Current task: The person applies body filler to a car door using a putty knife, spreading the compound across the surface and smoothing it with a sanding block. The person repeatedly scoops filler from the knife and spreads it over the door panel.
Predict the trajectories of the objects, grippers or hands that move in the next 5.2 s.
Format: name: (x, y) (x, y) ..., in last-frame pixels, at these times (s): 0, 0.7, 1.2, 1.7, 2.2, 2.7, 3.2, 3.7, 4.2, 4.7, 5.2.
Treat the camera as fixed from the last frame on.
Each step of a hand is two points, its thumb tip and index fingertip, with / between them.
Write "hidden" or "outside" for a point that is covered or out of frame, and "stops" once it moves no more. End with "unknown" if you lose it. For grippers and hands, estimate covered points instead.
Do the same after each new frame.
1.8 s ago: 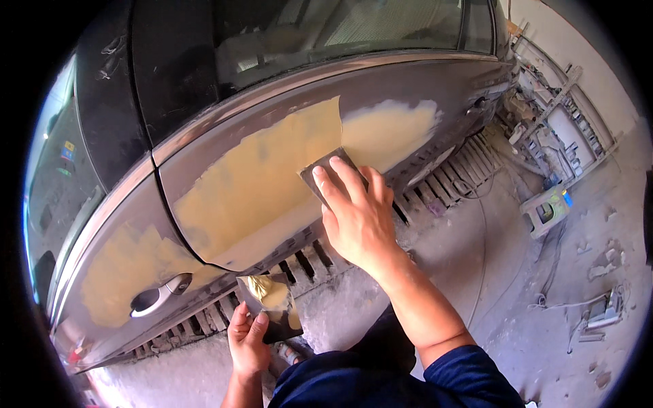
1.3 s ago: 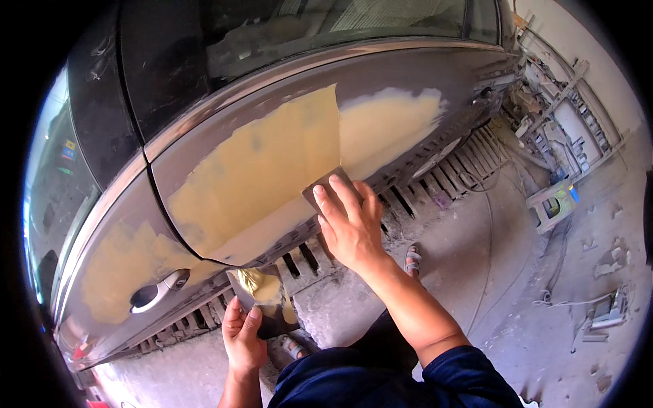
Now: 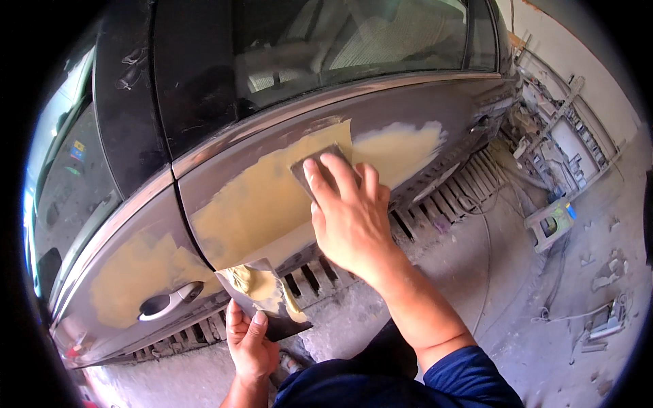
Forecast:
small metal filler spreader: (321, 169) (343, 212) (342, 157) (337, 223) (357, 182) (368, 244) (355, 256) (375, 132) (370, 133) (367, 186) (368, 221)
wide metal putty blade loaded with filler: (264, 300) (263, 305) (267, 302) (272, 299) (272, 298) (276, 283) (276, 271) (292, 297) (295, 294) (292, 294) (298, 291)
left hand: (262, 316)/(245, 286) (261, 319)/(245, 289) (265, 317)/(249, 288) (268, 314)/(254, 282) (269, 313)/(253, 284) (276, 301)/(257, 270) (279, 297)/(256, 268) (287, 313)/(274, 287) (289, 311)/(278, 286) (287, 313)/(275, 284) (295, 304)/(279, 275)
right hand: (320, 209)/(314, 165) (339, 238)/(338, 205) (341, 191)/(338, 152) (336, 247)/(331, 217) (354, 215)/(350, 180) (361, 271)/(366, 240) (359, 282)/(355, 260) (374, 159)/(373, 130) (366, 163)/(364, 133) (361, 218)/(358, 187) (359, 254)/(361, 227)

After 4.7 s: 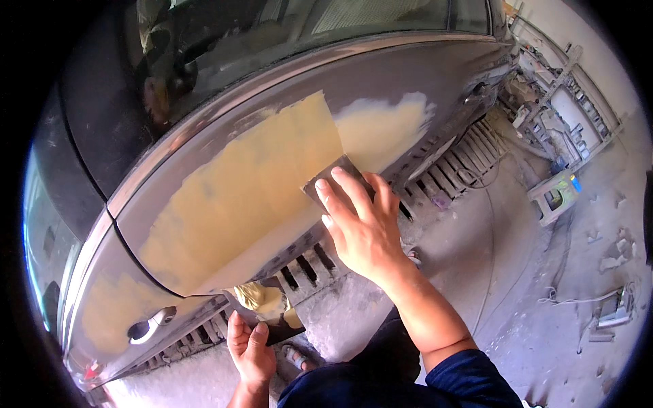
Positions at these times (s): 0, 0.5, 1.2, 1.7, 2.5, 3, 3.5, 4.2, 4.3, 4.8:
small metal filler spreader: (335, 182) (339, 224) (313, 108) (329, 203) (318, 161) (327, 210) (341, 197) (375, 289) (363, 313) (345, 316)
wide metal putty blade loaded with filler: (265, 309) (269, 308) (256, 304) (263, 300) (261, 299) (265, 298) (260, 300) (251, 291) (246, 292) (304, 306)
left hand: (262, 330)/(246, 300) (266, 323)/(247, 292) (256, 324)/(232, 290) (261, 317)/(241, 285) (260, 316)/(241, 286) (264, 317)/(245, 284) (258, 318)/(238, 286) (254, 315)/(228, 277) (247, 320)/(220, 282) (301, 334)/(311, 309)
right hand: (332, 219)/(321, 185) (333, 263)/(330, 234) (313, 155)/(308, 111) (326, 235)/(314, 202) (317, 200)/(310, 158) (324, 238)/(318, 207) (332, 226)/(330, 191) (373, 309)/(363, 284) (372, 319)/(362, 300) (356, 325)/(356, 294)

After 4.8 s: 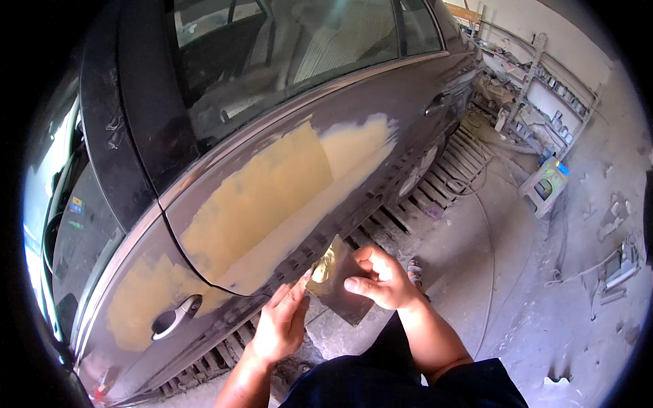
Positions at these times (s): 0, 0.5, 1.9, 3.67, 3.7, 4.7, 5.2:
small metal filler spreader: (341, 279) (340, 268) (330, 134) (339, 248) (338, 238) (333, 194) (354, 113)
wide metal putty blade loaded with filler: (309, 277) (316, 297) (312, 292) (290, 256) (287, 259) (288, 272) (290, 274)
left hand: (309, 303)/(315, 277) (303, 302)/(307, 281) (307, 302)/(303, 283) (290, 271)/(272, 244) (288, 273)/(269, 246) (286, 283)/(271, 261) (289, 287)/(272, 264)
right hand: (350, 285)/(347, 262) (365, 289)/(336, 278) (338, 161)/(326, 133) (351, 273)/(335, 253) (352, 259)/(336, 236) (336, 219)/(323, 191) (357, 135)/(354, 109)

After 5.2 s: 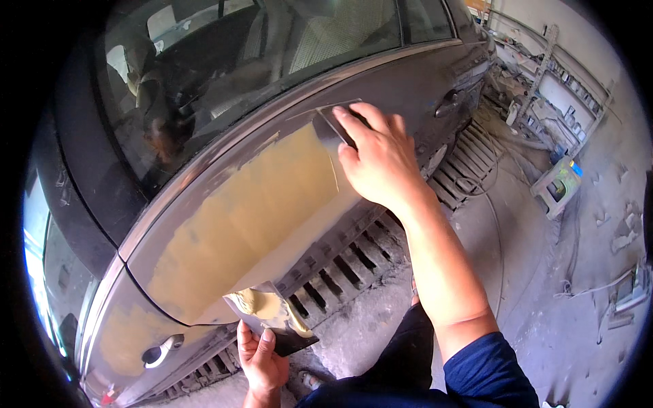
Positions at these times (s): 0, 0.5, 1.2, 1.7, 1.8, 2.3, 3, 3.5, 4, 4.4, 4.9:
small metal filler spreader: (342, 122) (334, 206) (351, 282) (361, 225) (377, 167) (340, 145) (352, 169) (364, 200) (355, 125) (371, 131) (370, 166)
wide metal putty blade loaded with filler: (270, 317) (273, 312) (264, 296) (268, 297) (282, 296) (302, 308) (304, 305) (303, 311) (303, 311) (308, 305) (302, 297)
left hand: (269, 333)/(251, 305) (272, 327)/(255, 300) (264, 316)/(242, 285) (273, 321)/(248, 296) (282, 318)/(261, 292) (299, 324)/(284, 299) (300, 321)/(286, 295) (298, 326)/(280, 299) (299, 326)/(283, 300) (303, 321)/(287, 294) (299, 313)/(282, 286)
right hand: (346, 151)/(342, 116) (338, 236)/(324, 202) (349, 313)/(345, 286) (363, 254)/(363, 227) (374, 198)/(374, 168) (344, 173)/(336, 144) (353, 203)/(345, 174) (363, 223)/(359, 196) (358, 154)/(351, 126) (374, 159)/(369, 133) (369, 195)/(363, 166)

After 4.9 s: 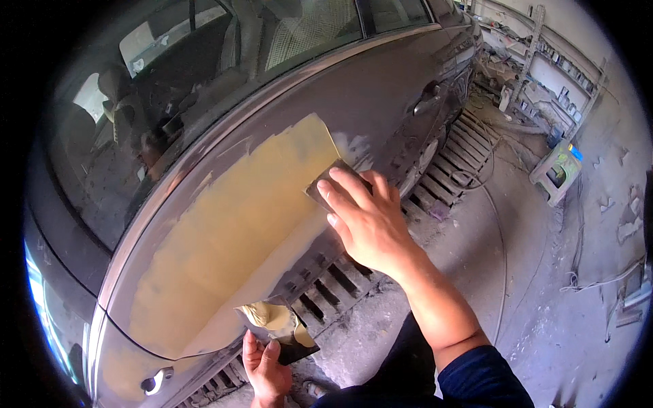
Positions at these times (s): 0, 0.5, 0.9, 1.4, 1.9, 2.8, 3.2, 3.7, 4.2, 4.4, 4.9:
small metal filler spreader: (335, 185) (351, 245) (339, 208) (311, 187) (326, 154) (317, 249) (347, 307) (321, 348) (312, 363) (320, 312) (327, 285)
wide metal putty blade loaded with filler: (278, 328) (279, 307) (257, 309) (264, 319) (263, 326) (259, 319) (240, 324) (271, 341) (287, 348) (300, 348) (292, 298)
left hand: (275, 345)/(257, 318) (276, 326)/(255, 292) (260, 331)/(232, 294) (267, 337)/(245, 306) (266, 344)/(242, 311) (259, 338)/(238, 306) (244, 345)/(217, 310) (272, 371)/(255, 336) (273, 352)/(277, 328) (279, 352)/(284, 327) (284, 318)/(279, 288)
right hand: (337, 219)/(325, 186) (345, 275)/(340, 244) (342, 242)/(335, 207) (309, 222)/(300, 185) (326, 189)/(322, 152) (317, 280)/(309, 251) (352, 337)/(342, 308) (324, 351)/(333, 334) (354, 370)/(319, 373) (356, 334)/(317, 324) (344, 313)/(322, 295)

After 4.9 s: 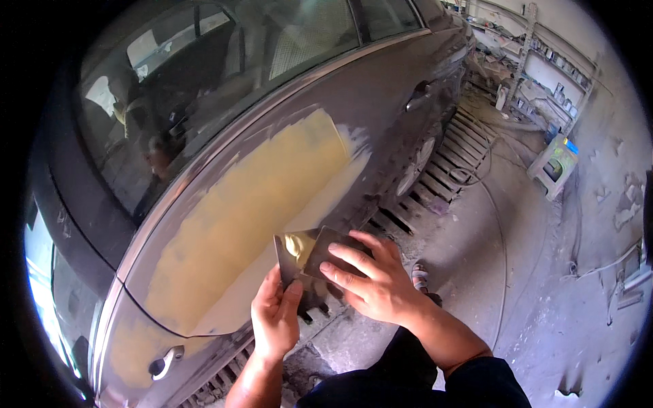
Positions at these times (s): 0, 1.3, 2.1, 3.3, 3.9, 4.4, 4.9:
small metal filler spreader: (332, 256) (347, 122) (355, 159) (365, 146) (365, 117) (370, 119) (376, 144)
wide metal putty blade loaded with filler: (301, 267) (320, 295) (315, 289) (313, 282) (315, 285) (318, 285) (318, 278)
left hand: (294, 287)/(289, 259) (314, 305)/(312, 284) (308, 300)/(303, 278) (308, 294)/(302, 269) (309, 298)/(302, 275) (312, 296)/(306, 274) (311, 289)/(307, 265)
right hand: (347, 283)/(328, 263) (361, 141)/(347, 118) (358, 190)/(349, 158) (369, 176)/(362, 146) (372, 147)/(367, 116) (381, 143)/(370, 116) (380, 171)/(375, 144)

